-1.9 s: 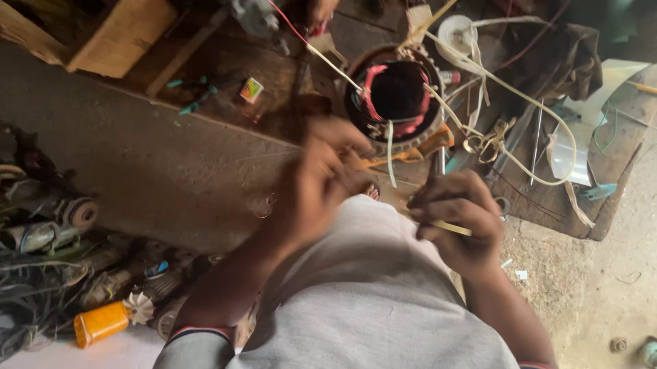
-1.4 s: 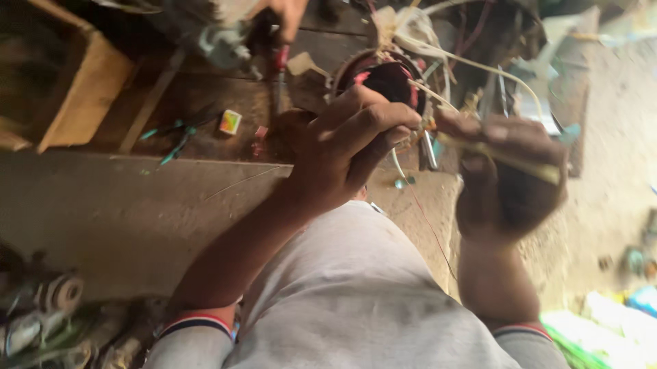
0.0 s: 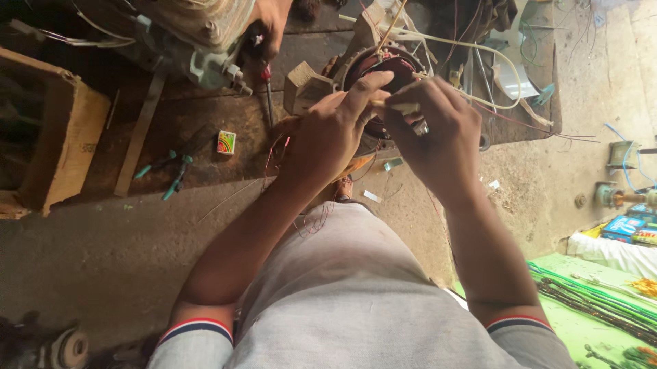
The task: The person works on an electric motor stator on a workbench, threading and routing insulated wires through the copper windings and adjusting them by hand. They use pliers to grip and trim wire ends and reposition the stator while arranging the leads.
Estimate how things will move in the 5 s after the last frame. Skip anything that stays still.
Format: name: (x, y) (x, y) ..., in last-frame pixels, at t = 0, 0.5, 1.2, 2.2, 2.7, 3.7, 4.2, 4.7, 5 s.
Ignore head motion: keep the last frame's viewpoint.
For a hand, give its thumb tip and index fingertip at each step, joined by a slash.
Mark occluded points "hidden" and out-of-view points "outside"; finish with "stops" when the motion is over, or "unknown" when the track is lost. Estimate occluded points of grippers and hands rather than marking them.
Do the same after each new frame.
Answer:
yellow insulating sleeve: (395, 106) (354, 100) stops
yellow insulating sleeve: hidden hidden hidden (618, 135) (589, 127) (574, 161) (498, 145) (435, 132) (413, 126)
left hand: (378, 111)/(385, 78) (374, 102)/(371, 85) (478, 218)/(480, 179) (507, 203)/(510, 185) (505, 202)/(512, 181) (518, 208)/(503, 180) (564, 223)/(600, 213) (550, 246)/(596, 241) (562, 279)/(582, 261)
right hand: (380, 104)/(390, 101) (461, 105)/(476, 105) (454, 199)/(449, 184) (595, 145)/(601, 124) (581, 140)/(574, 125) (556, 182)/(558, 167) (501, 223)/(502, 197) (437, 160)/(440, 142) (412, 150)/(416, 128)

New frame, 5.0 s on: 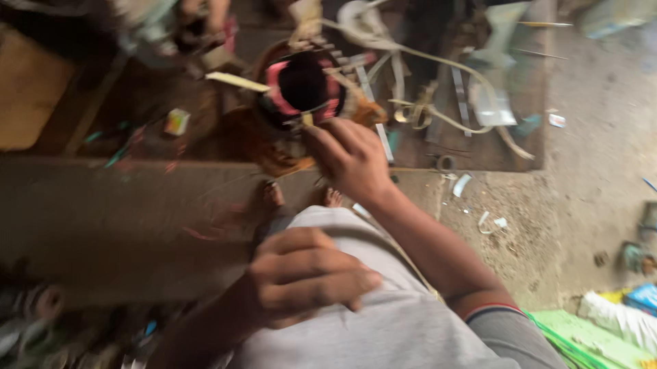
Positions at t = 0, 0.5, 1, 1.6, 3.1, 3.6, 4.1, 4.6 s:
motor stator with copper windings: (303, 90) (303, 90) (299, 87) (290, 72) (294, 78) stops
yellow insulating sleeve: (308, 121) (309, 137) (309, 137) (309, 137) (309, 137) (276, 113) (244, 88) (249, 104)
flat dark metal blade: hidden hidden hidden hidden hidden hidden (436, 162) (299, 182)
left hand: (368, 299)/(375, 279) (289, 167)/(220, 114) (300, 169)/(268, 140) (245, 91)/(252, 32) (287, 177)/(283, 166) (299, 60)/(289, 33) (229, 100)/(219, 90) (198, 140)/(186, 140)
right hand: (311, 147)/(305, 122) (359, 103)/(358, 92) outside (367, 83)/(382, 63) (384, 119)/(363, 106) (440, 68)/(450, 65) (458, 167)/(463, 156) (321, 195)/(315, 176)

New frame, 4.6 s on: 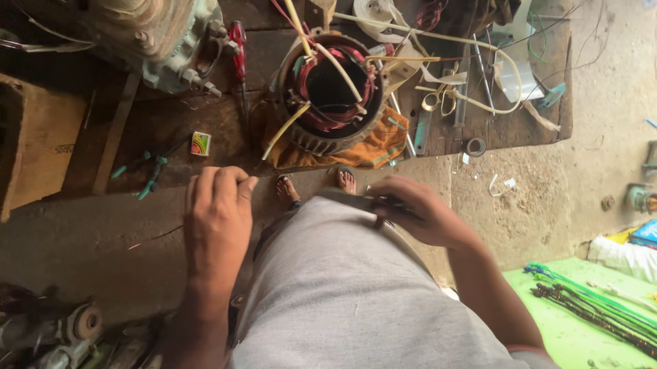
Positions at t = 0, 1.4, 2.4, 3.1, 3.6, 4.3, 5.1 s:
flat dark metal blade: (357, 202) (289, 191) hidden hidden (296, 204) (295, 198) (293, 193)
left hand: (255, 178)/(244, 179) (279, 177)/(282, 182) (283, 226)/(283, 220) (292, 229)/(297, 223) (301, 221)/(296, 217) (293, 228)/(290, 232) (278, 229)/(277, 213)
right hand: (381, 211)/(373, 194) (289, 208)/(286, 198) (308, 190)/(311, 182) (314, 189)/(316, 184) (319, 208)/(312, 198) (309, 193)/(309, 184) (308, 198)/(308, 192)

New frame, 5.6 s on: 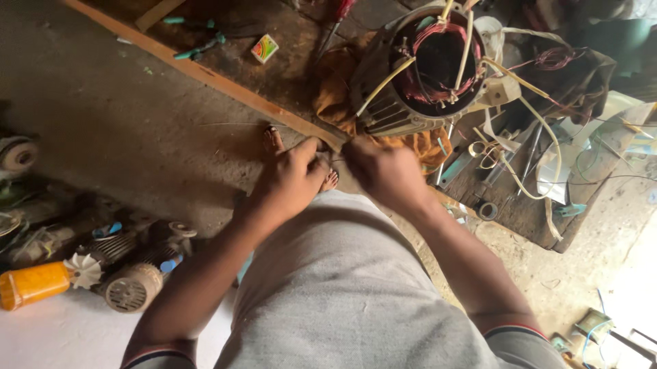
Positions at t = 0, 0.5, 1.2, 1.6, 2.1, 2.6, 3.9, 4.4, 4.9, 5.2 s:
flat dark metal blade: (335, 133) (328, 130) hidden hidden (335, 133) (321, 138) (320, 137) (338, 135) (330, 141) (329, 134)
left hand: (326, 159)/(326, 160) (305, 158)/(315, 139) (305, 152)/(311, 151) (305, 155)/(312, 141) (324, 164)/(329, 158) (302, 152)/(317, 139) (299, 152)/(311, 138) (309, 151)/(316, 139) (307, 154)/(313, 141) (322, 159)/(320, 155)
right hand: (348, 154)/(353, 148) (343, 146)/(350, 140) (359, 143)/(361, 135) (344, 142)/(350, 133) (346, 147)/(351, 139) (338, 142)/(348, 141) (335, 140)/(347, 139) (362, 148)/(365, 144) (344, 149)/(350, 143) (346, 152)/(353, 145)

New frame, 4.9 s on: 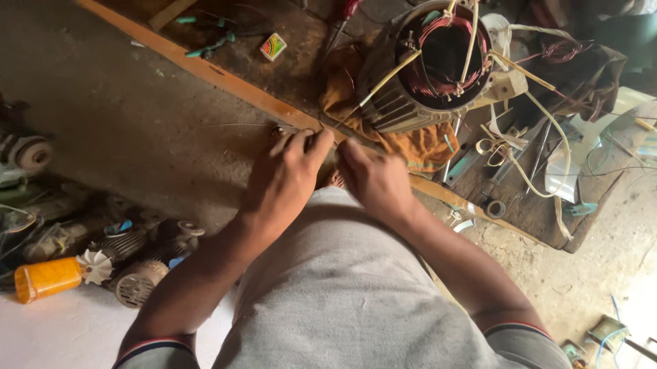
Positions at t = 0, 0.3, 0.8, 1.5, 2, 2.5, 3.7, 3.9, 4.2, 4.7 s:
yellow insulating sleeve: (392, 74) (392, 74) (392, 74) (392, 74) (392, 74) (402, 62) (387, 61) stops
flat dark metal blade: (337, 134) (335, 127) (329, 128) (362, 101) (370, 124) (410, 128) hidden hidden (341, 89) (314, 107)
left hand: (313, 145)/(320, 132) (329, 152)/(327, 148) (310, 146)/(325, 131) (312, 137)/(322, 131) (324, 142)/(330, 127) (376, 113)/(373, 84) (300, 111)/(300, 107) (283, 97)/(298, 91) (279, 97)/(294, 86) (303, 118)/(308, 115)
right hand: (350, 142)/(356, 136) (352, 145)/(359, 138) (352, 139)/(359, 136) (350, 138)/(361, 137) (371, 149)/(369, 138) (399, 147)/(397, 152) (334, 125)/(337, 127) (332, 113)/(340, 113) (327, 114)/(334, 116) (325, 121)/(335, 125)

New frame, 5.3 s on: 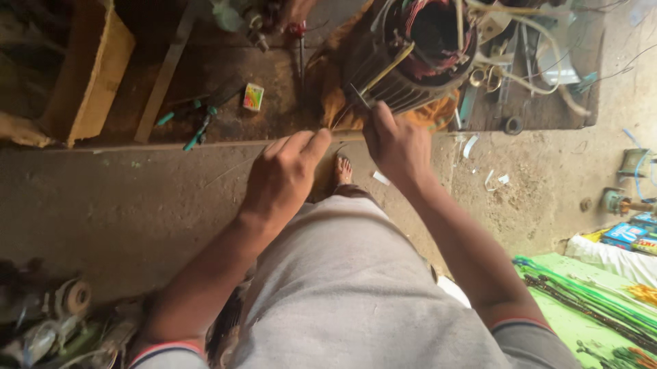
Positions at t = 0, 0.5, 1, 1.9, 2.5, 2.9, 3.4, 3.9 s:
flat dark metal blade: (360, 98) (359, 113) (356, 106) (354, 95) hidden hidden hidden hidden
left hand: (312, 148)/(323, 135) (329, 141)/(327, 140) (316, 141)/(322, 129) (308, 135)/(317, 129) (321, 144)/(325, 137) (313, 136)/(320, 129) (316, 146)/(318, 139) (305, 142)/(318, 131)
right hand: (356, 137)/(365, 133) (365, 141)/(369, 138) (352, 137)/(360, 134) (356, 135)/(365, 129) (347, 154)/(357, 141) (366, 131)/(372, 131) (342, 149)/(348, 138) (354, 138)/(360, 134)

